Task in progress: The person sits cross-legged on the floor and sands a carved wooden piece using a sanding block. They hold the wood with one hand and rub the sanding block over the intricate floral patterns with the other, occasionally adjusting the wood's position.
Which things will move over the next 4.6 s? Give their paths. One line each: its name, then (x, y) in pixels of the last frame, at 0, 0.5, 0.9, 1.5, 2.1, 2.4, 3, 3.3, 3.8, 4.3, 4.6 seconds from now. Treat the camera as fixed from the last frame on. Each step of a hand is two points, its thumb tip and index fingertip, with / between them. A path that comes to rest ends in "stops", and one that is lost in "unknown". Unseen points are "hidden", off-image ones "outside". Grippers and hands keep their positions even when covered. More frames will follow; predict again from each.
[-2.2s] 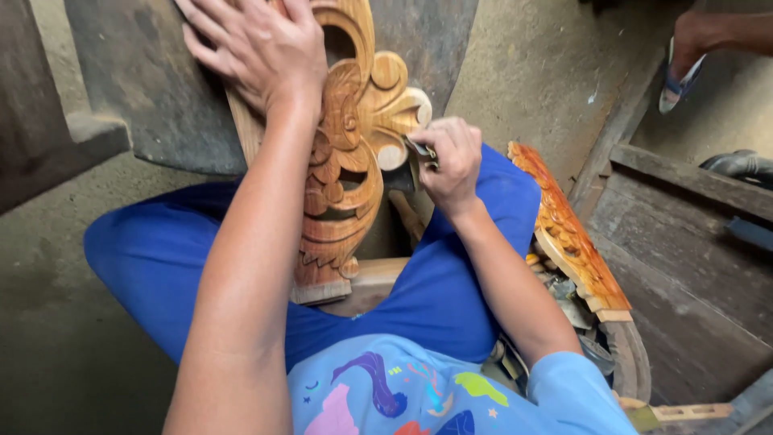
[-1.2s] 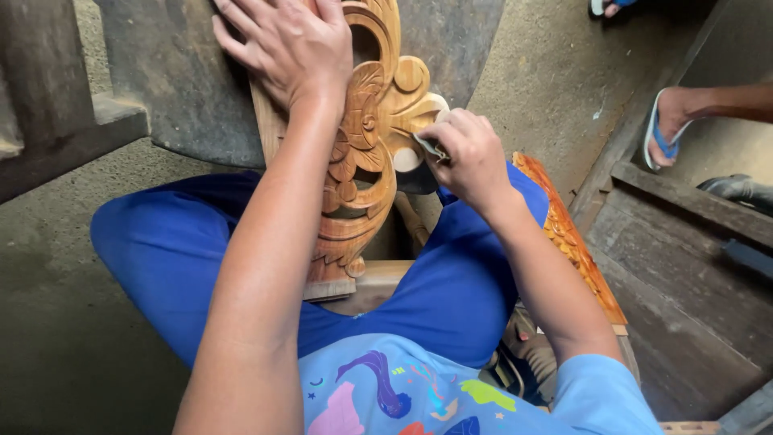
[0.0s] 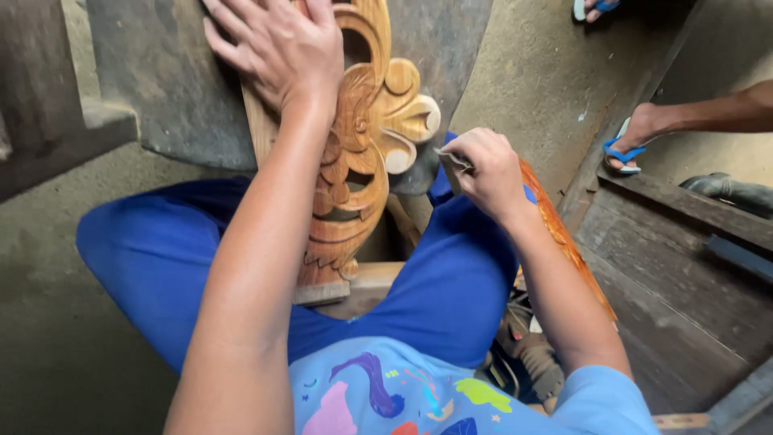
carved wooden floral panel: (339, 128) (340, 134) (337, 134) (342, 134) (339, 131) (339, 134) (339, 129) (345, 127) (327, 146) (329, 140) (315, 123)
gray and yellow sandpaper sheet: (454, 160) (432, 142) (429, 142) (414, 144) (421, 143) (422, 142) (412, 140) (423, 149) (448, 252) (417, 179) (385, 144)
left hand: outside outside outside outside outside outside outside outside (396, 151)/(385, 115) (301, 96)/(274, 65) outside
right hand: (442, 152)/(444, 153) (411, 135)/(426, 128) (400, 137)/(417, 129) (396, 119)/(411, 112) (422, 108)/(434, 114) (414, 104)/(425, 114) (415, 114)/(430, 115) (408, 135)/(426, 134) (449, 239)/(454, 221) (414, 156)/(418, 151) (375, 122)/(387, 127)

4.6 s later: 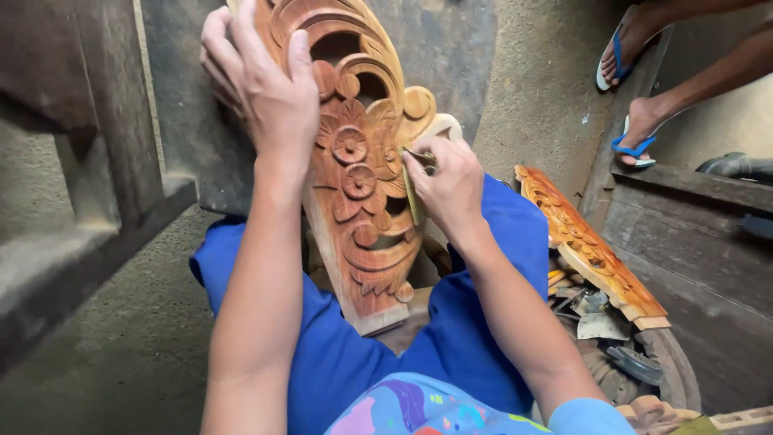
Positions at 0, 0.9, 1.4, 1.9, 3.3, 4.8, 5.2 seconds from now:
carved wooden floral panel: (355, 163) (352, 149) (352, 158) (355, 164) (355, 165) (370, 142) (358, 151)
gray and yellow sandpaper sheet: (417, 173) (410, 139) (410, 138) (421, 160) (412, 176) (458, 176) (430, 140)
left hand: (301, 38)/(249, 4) (300, 5)/outside (301, 18)/(240, 4) (304, 24)/(242, 13) (305, 30)/(248, 25) (463, 184)/(451, 182) (366, 75)/(352, 54)
right hand: (405, 154)/(417, 157) (398, 134)/(406, 136) (398, 134)/(408, 140) (406, 156)/(411, 154) (405, 159)/(408, 159) (464, 211)/(470, 180) (414, 160)/(413, 147)

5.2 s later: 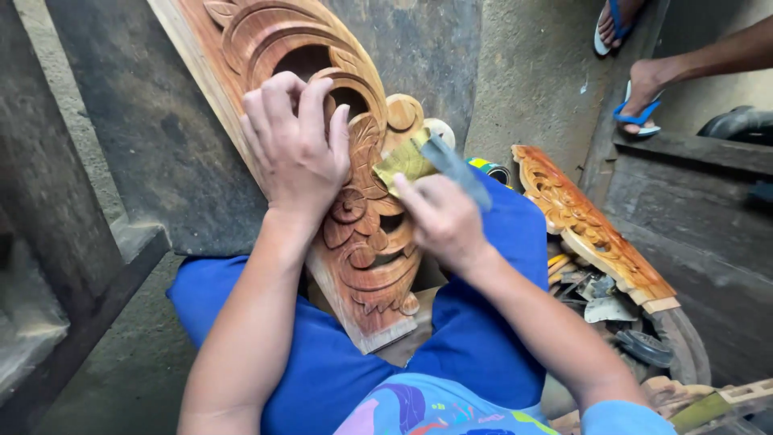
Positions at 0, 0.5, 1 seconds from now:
gray and yellow sandpaper sheet: (423, 163) (448, 149) (465, 176)
left hand: (344, 101)/(324, 80) (427, 176)/(416, 151) (413, 155)/(418, 142)
right hand: (407, 186)/(405, 171) (444, 191)/(442, 187) (466, 170)/(466, 164)

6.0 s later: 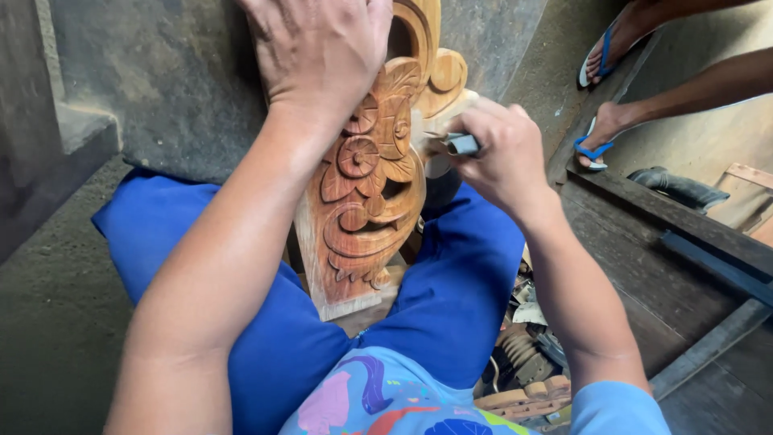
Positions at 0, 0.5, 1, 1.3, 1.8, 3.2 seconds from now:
carved wooden floral panel: (360, 135) (361, 133) (362, 130) (361, 137) (325, 217) (411, 140)
gray and yellow sandpaper sheet: (457, 144) (494, 147) (489, 139) (485, 160) (453, 242) (424, 224)
right hand: (441, 140)/(453, 140) (457, 145)/(480, 141) (458, 160)/(475, 152) (471, 158)/(483, 151) (433, 245)/(449, 222) (414, 225)/(423, 224)

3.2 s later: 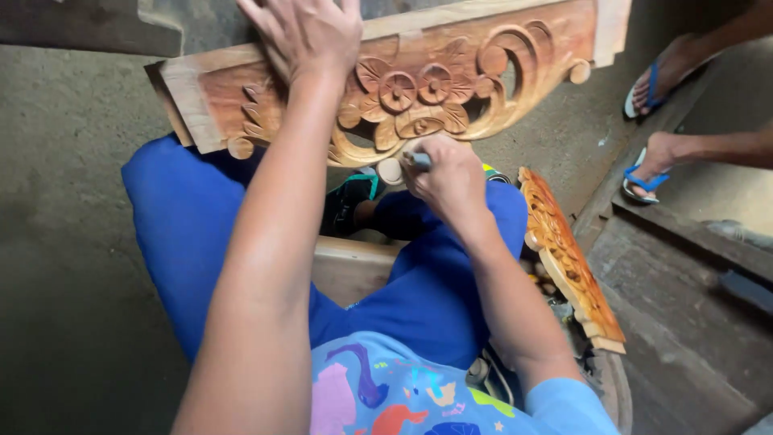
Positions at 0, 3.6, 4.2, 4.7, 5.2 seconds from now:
gray and yellow sandpaper sheet: (417, 160) (457, 200) (424, 255) (433, 287) (408, 294)
right hand: (407, 159)/(416, 160) (447, 192)/(462, 173) (427, 284)/(457, 245) (463, 297)/(457, 301) (418, 400)/(434, 337)

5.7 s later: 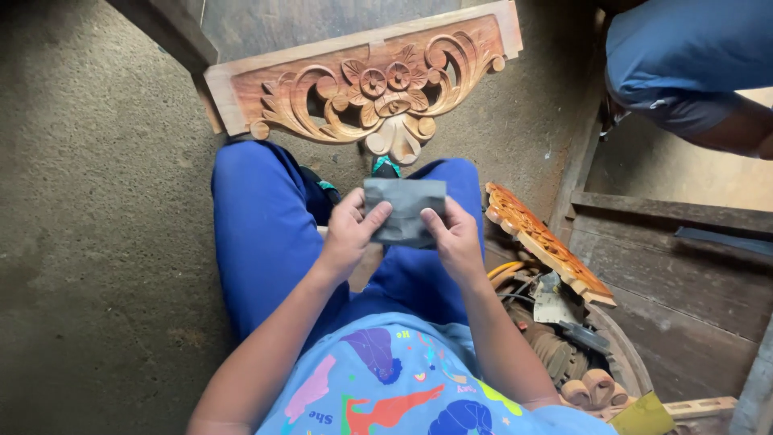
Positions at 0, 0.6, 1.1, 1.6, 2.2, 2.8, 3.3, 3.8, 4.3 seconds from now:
gray and yellow sandpaper sheet: (405, 210) outside outside outside outside outside (399, 113) (416, 226) (422, 227)
narrow folded sandpaper strip: hidden outside outside (438, 102) (424, 111) outside outside hidden hidden
left hand: (386, 197)/(383, 197) outside outside (423, 85)/(425, 92) (423, 99)/(415, 109) outside (358, 134)/(341, 111) (409, 229)/(410, 231) (410, 236)/(411, 228)
right hand: (428, 205)/(424, 202) outside outside (446, 110)/(434, 122) (417, 128)/(434, 114) outside (406, 122)/(404, 122) (406, 240)/(414, 234) (422, 228)/(428, 219)

